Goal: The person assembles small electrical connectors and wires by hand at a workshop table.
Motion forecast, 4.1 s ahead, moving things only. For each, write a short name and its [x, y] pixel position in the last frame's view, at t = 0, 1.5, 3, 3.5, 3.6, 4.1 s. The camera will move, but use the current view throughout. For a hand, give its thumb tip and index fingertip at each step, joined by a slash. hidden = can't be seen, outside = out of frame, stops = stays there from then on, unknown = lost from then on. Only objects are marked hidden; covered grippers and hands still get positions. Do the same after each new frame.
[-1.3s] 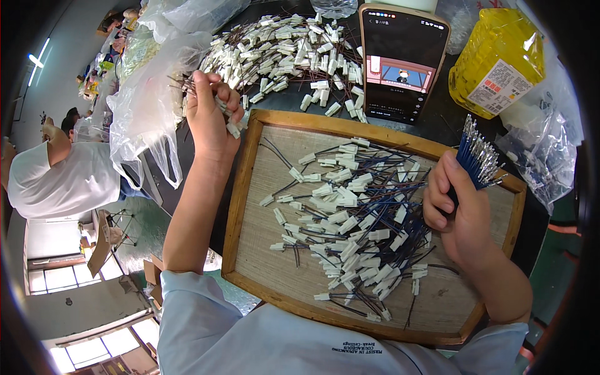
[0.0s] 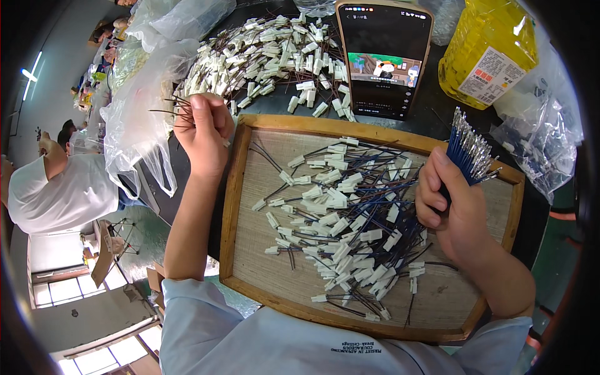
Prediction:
bunch of white connectors with brown wires: [199, 117] [209, 94] hidden [216, 110] [212, 112] [196, 140]
left hand: [200, 99]/[220, 108] [221, 85]/[237, 91] [255, 93]/[247, 85] [233, 93]/[217, 98] [224, 91]/[212, 104] [214, 129]/[193, 148]

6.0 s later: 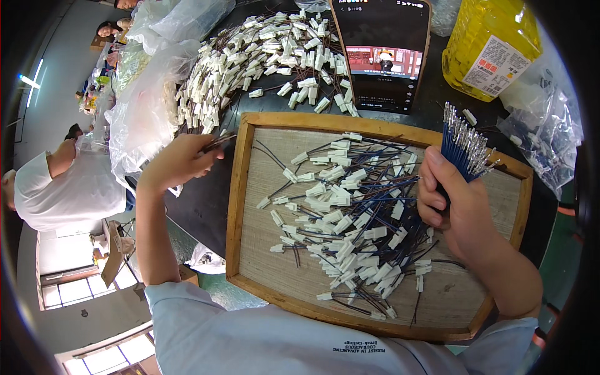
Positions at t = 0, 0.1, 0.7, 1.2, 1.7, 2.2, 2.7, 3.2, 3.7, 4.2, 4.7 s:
bundle of blue wires with metal terminals: hidden [462, 152] [462, 152] [465, 152] [467, 154] [421, 290] [424, 276] [429, 265] [434, 262] [464, 186] [462, 193]
bunch of white connectors with brown wires: [206, 146] [199, 143] [225, 130] [184, 139] [189, 140] [354, 170] [380, 186] [390, 193] [387, 191] [281, 103] [283, 107]
left hand: [217, 153]/[213, 158] [202, 151]/[203, 156] [228, 134]/[221, 128] [178, 122]/[183, 120] [177, 110]/[183, 103] [348, 112]/[367, 131] [363, 126]/[389, 152] [370, 137]/[403, 161] [363, 129]/[405, 156] [257, 54]/[291, 55] [278, 57]/[315, 63]

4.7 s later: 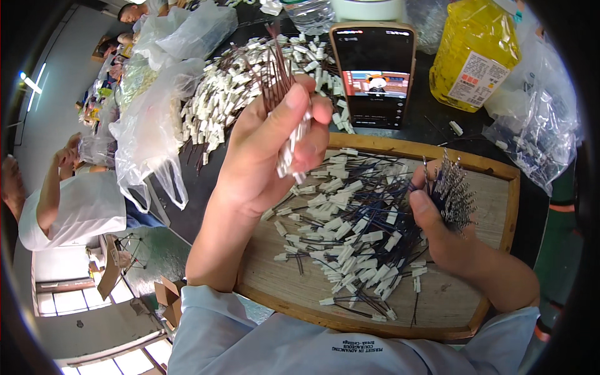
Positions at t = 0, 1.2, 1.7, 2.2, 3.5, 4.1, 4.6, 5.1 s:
bundle of blue wires with metal terminals: [447, 194] [467, 207] [463, 208] [452, 219] [454, 191] [458, 202] [455, 206] [444, 217]
bunch of white connectors with brown wires: [289, 127] [341, 163] [348, 172] [365, 195] [297, 132] [330, 160] [336, 167] [354, 185]
left hand: [285, 83]/[316, 88] [364, 180]/[363, 168] [377, 195]/[363, 178] [381, 225]/[380, 208] [334, 130]/[343, 114] [358, 153]/[363, 161] [373, 167]/[366, 175] [388, 196]/[380, 194]
right hand: [413, 197]/[413, 186] [413, 201]/[420, 186] [404, 205]/[411, 194] [401, 231]/[399, 210] [397, 211]/[408, 201] [410, 195]/[413, 185] [399, 206]/[405, 200] [397, 216]/[400, 207]

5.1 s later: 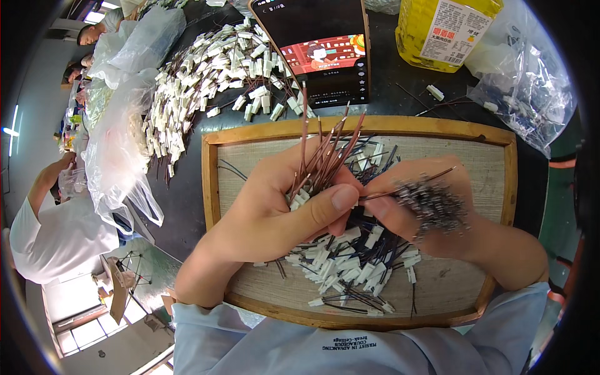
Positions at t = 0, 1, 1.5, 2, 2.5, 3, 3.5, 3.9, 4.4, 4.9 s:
bundle of blue wires with metal terminals: [431, 205] [450, 209] [441, 210] [414, 182] [407, 184] [446, 162] [457, 165] [437, 177] [436, 162] [443, 176]
bunch of white connectors with brown wires: [311, 183] [317, 186] [340, 203] [361, 202] [367, 207] [301, 184] [280, 177] [228, 156] [269, 151] [288, 163]
left hand: [354, 192]/[347, 188] [349, 190]/[356, 138] [352, 204]/[372, 146] [340, 196]/[361, 150] [341, 201]/[362, 154] [340, 202]/[347, 162] [300, 161]/[293, 146] [220, 103]/[244, 135] [242, 104]/[281, 98] [279, 119]/[311, 145]
right hand: [373, 210]/[375, 199] [378, 213]/[380, 196] [371, 231]/[375, 213] [364, 229]/[357, 214] [362, 233]/[353, 218] [384, 195]/[380, 185] [390, 178]/[385, 159] [370, 213]/[373, 194] [399, 168]/[396, 167] [382, 190]/[385, 187]

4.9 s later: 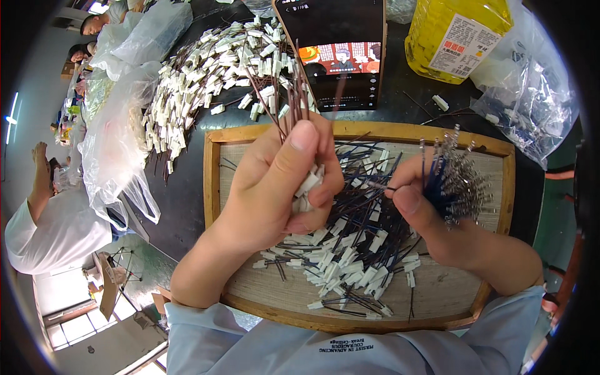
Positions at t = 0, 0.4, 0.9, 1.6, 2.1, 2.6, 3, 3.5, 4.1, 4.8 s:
bundle of blue wires with metal terminals: [450, 184] [456, 201] [456, 210] [426, 224] [456, 189] [434, 191] [445, 199] [422, 209] [443, 188] [452, 177]
bunch of white connectors with brown wires: [304, 164] [332, 171] [338, 175] [363, 196] [313, 155] [304, 161] [331, 165] [378, 201] [342, 181] [235, 121]
left hand: [298, 119]/[327, 147] [354, 170]/[347, 183] [367, 191]/[350, 193] [366, 216]/[360, 191] [328, 159]/[324, 169] [293, 112]/[331, 148] [354, 177]/[352, 175] [372, 225]/[373, 187] [351, 196]/[350, 170] [257, 107]/[268, 122]
right hand: [393, 195]/[393, 193] [379, 218]/[387, 208] [387, 224]/[388, 211] [375, 237]/[371, 219] [380, 212]/[388, 196] [383, 201]/[386, 183] [383, 215]/[387, 207] [375, 233]/[372, 218] [386, 203]/[383, 193] [386, 190]/[385, 186]

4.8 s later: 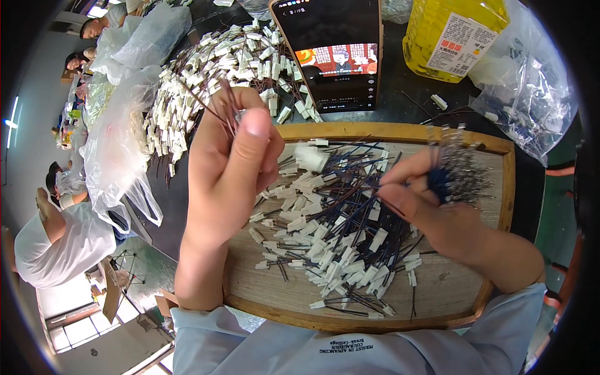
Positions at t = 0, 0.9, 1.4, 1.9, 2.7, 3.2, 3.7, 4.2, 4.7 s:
bundle of blue wires with metal terminals: [452, 176] [459, 201] [455, 209] [453, 193] [450, 188] [449, 198] [447, 189] [437, 168] [479, 160]
bunch of white connectors with brown wires: [236, 124] [310, 162] [330, 187] [302, 176] [324, 185] [316, 201] [322, 198] [250, 150] [266, 138]
left hand: [257, 110]/[269, 125] [330, 148]/[358, 162] [363, 196]/[374, 163] [347, 184]/[356, 150] [346, 202]/[340, 161] [349, 226]/[342, 178] [354, 216]/[350, 189] [238, 103]/[249, 125] [236, 97]/[266, 94]
right hand: [387, 190]/[385, 186] [392, 193]/[401, 183] [381, 211]/[387, 199] [382, 207]/[390, 197] [387, 202]/[385, 195] [381, 212]/[387, 210] [382, 206]/[384, 199] [390, 184]/[391, 179] [473, 141]/[443, 153]

